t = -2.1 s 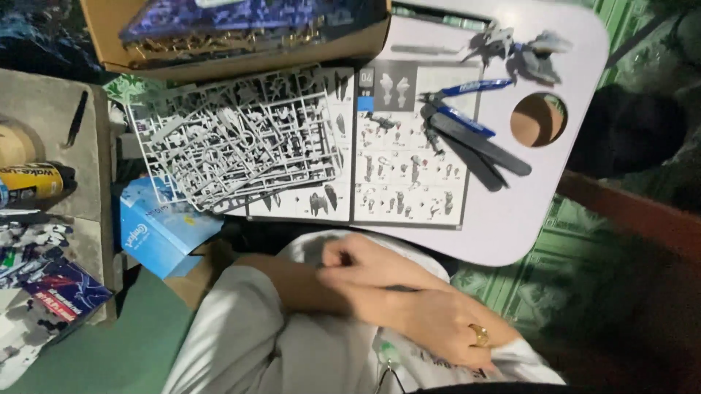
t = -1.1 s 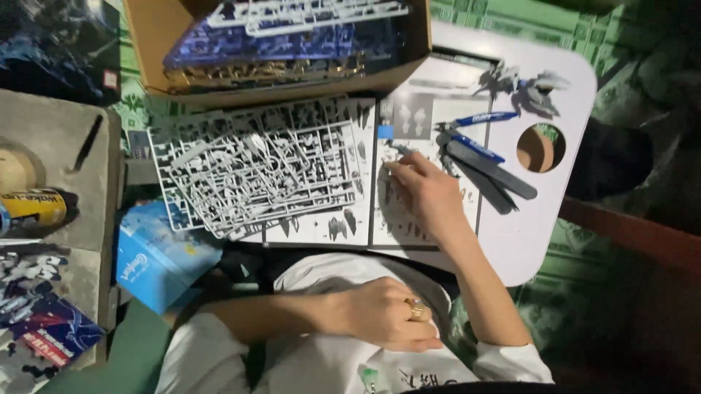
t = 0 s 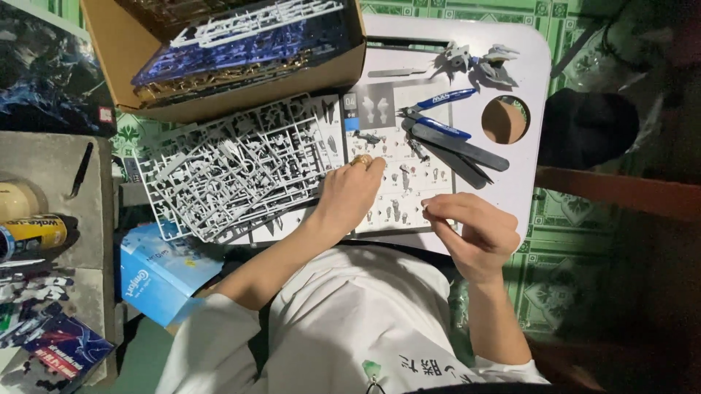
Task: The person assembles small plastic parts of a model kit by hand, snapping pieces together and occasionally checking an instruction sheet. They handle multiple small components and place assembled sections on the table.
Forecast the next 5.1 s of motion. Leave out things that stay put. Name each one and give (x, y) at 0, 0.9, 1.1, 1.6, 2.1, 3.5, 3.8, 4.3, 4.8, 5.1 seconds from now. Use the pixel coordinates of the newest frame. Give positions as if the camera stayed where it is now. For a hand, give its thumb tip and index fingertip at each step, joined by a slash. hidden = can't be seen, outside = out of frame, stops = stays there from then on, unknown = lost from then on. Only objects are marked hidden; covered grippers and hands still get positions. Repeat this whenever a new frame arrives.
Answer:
small grey plastic joint part: hidden (410, 198) (405, 200) (407, 181) (408, 173) (414, 159) (418, 158) (404, 127) stops
tiny white plastic part: (425, 208) (428, 184) (431, 178) (435, 161) hidden (422, 155) (423, 154) (410, 124) stops
left hand: (376, 174)/(378, 169) (385, 209)/(404, 191) (390, 221)/(398, 196) (384, 206)/(399, 187) (392, 194)/(402, 166) (393, 184)/(403, 157) (392, 183)/(408, 157) (382, 146)/(393, 115) (371, 151)/(386, 115) (387, 156)/(391, 125)
right hand: (428, 208)/(428, 205) (424, 193)/(431, 199) (427, 190)/(432, 202) (421, 178)/(432, 184) (413, 183)/(436, 164) (421, 167)/(435, 147) (424, 162)/(435, 149) (418, 147)/(415, 133) stops

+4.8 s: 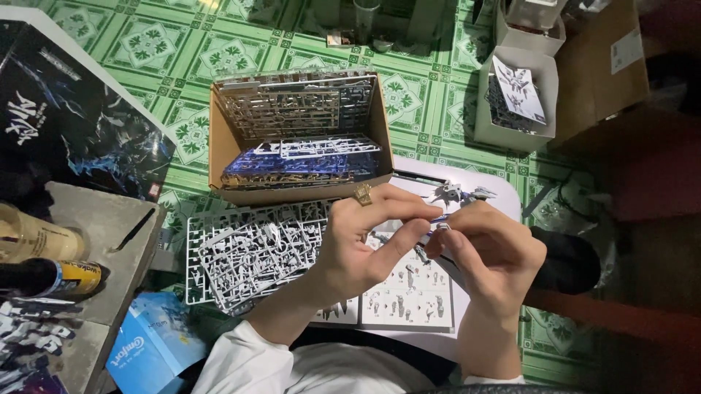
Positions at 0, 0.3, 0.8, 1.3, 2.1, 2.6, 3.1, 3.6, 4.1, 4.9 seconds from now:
small grey plastic joint part: (440, 227) (442, 225) (437, 223) (443, 220) (446, 207) (448, 193) hidden hidden hidden (421, 190)
tiny white plastic part: (444, 227) (444, 225) (439, 222) (444, 219) (447, 205) (454, 183) hidden hidden hidden hidden
left hand: (426, 235)/(436, 217) (433, 240)/(439, 222) (427, 235)/(429, 221) (435, 234)/(436, 215) (443, 221)/(443, 202) (437, 210)/(443, 189) (434, 215)/(437, 200) (424, 206)/(417, 189) (399, 216)/(388, 199) (423, 204)/(419, 179)
right hand: (444, 237)/(446, 231) (445, 238)/(444, 231) (437, 234)/(447, 221) (446, 227)/(457, 217) (445, 213)/(461, 207) (447, 206)/(454, 194) (453, 207)/(460, 201) (412, 271)/(411, 258) (402, 288)/(399, 275) (417, 278)/(419, 272)

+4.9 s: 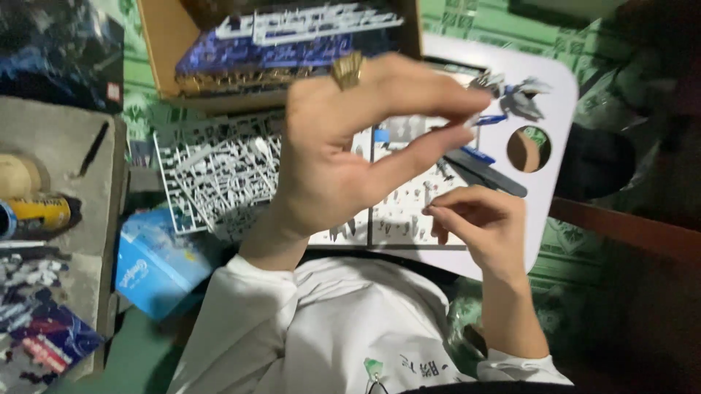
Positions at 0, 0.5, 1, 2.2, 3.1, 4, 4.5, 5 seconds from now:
small grey plastic joint part: (473, 120) (495, 168) (499, 168) (503, 155) (506, 157) (504, 150) (500, 154) (505, 151)
small white plastic armor piece: (427, 209) (506, 169) (499, 162) (503, 150) (511, 156) (510, 147) (504, 152) hidden
left hand: (470, 140)/(476, 103) (475, 184)/(496, 156) (480, 184)/(503, 156) (488, 171)/(501, 146) (482, 174)/(502, 151) (485, 164)/(509, 142) (484, 170)/(501, 149) (489, 171)/(501, 153)
right hand: (435, 214)/(438, 208) (518, 196)/(531, 171) (500, 177)/(521, 154) (497, 169)/(520, 145) (503, 167)/(517, 151) (505, 162)/(513, 144) (491, 167)/(509, 147) (494, 161)/(514, 141)

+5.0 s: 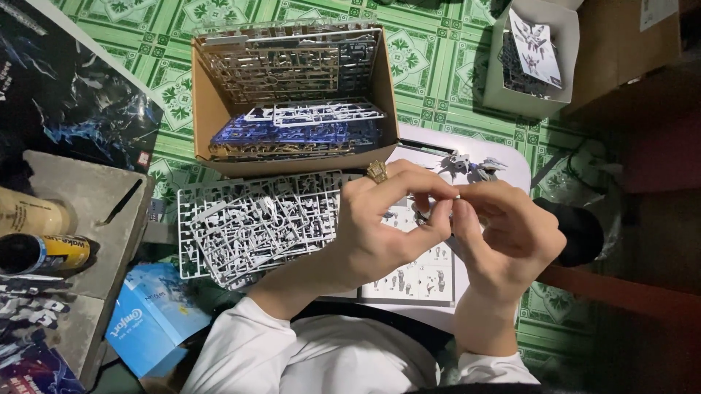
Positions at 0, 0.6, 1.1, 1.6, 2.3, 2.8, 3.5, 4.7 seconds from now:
small grey plastic joint part: (456, 197) (458, 194) (461, 192) (456, 211) (460, 234) (454, 234) (452, 212) hidden
small white plastic armor piece: hidden hidden hidden (458, 208) (461, 234) (455, 234) (454, 212) hidden
left hand: (444, 210)/(448, 195) (447, 214)/(452, 197) (450, 206)/(464, 184) (447, 226)/(454, 201) (456, 245)/(459, 230) (444, 242)/(453, 233) (444, 209)/(452, 204) (449, 220)/(458, 214)
right hand: (453, 207)/(463, 192) (455, 209)/(464, 197) (467, 198)/(481, 185) (462, 223)/(474, 204) (454, 233)/(461, 244) (445, 241)/(469, 235) (462, 209)/(463, 211) (463, 214)/(460, 210)

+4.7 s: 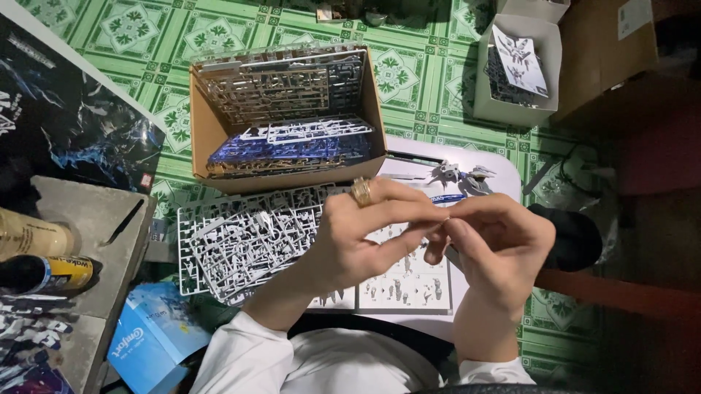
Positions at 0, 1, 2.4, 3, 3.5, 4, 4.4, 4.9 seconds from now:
left hand: (433, 224)/(440, 217) (436, 222)/(441, 223) (433, 237)/(442, 219) (439, 243)/(445, 230) (434, 241)/(440, 228) (431, 238)/(443, 226) (434, 244)/(443, 227) (434, 245)/(438, 230)
right hand: (447, 219)/(444, 215) (448, 218)/(443, 216) (440, 221)/(444, 231) (436, 229)/(443, 241) (435, 227)/(442, 240) (429, 229)/(441, 235) (436, 226)/(442, 240) (433, 234)/(436, 246)

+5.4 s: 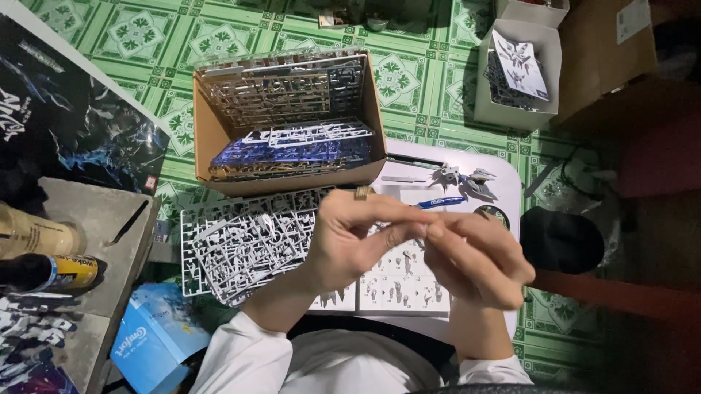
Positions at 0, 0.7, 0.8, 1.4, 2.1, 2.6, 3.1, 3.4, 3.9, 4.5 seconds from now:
left hand: (419, 236)/(427, 225) (412, 220)/(416, 208) (401, 230)/(403, 224) (379, 256)/(378, 256) (395, 270)/(401, 265) (408, 270)/(413, 258) (407, 277)/(411, 264) stops
right hand: (427, 231)/(437, 230) (437, 209)/(443, 202) (429, 222)/(428, 213) (394, 246)/(391, 247) (419, 268)/(417, 266) (423, 266)/(421, 273) (416, 263)/(415, 275) (418, 268)/(415, 279) (417, 271)/(412, 280) (416, 273)/(417, 271)

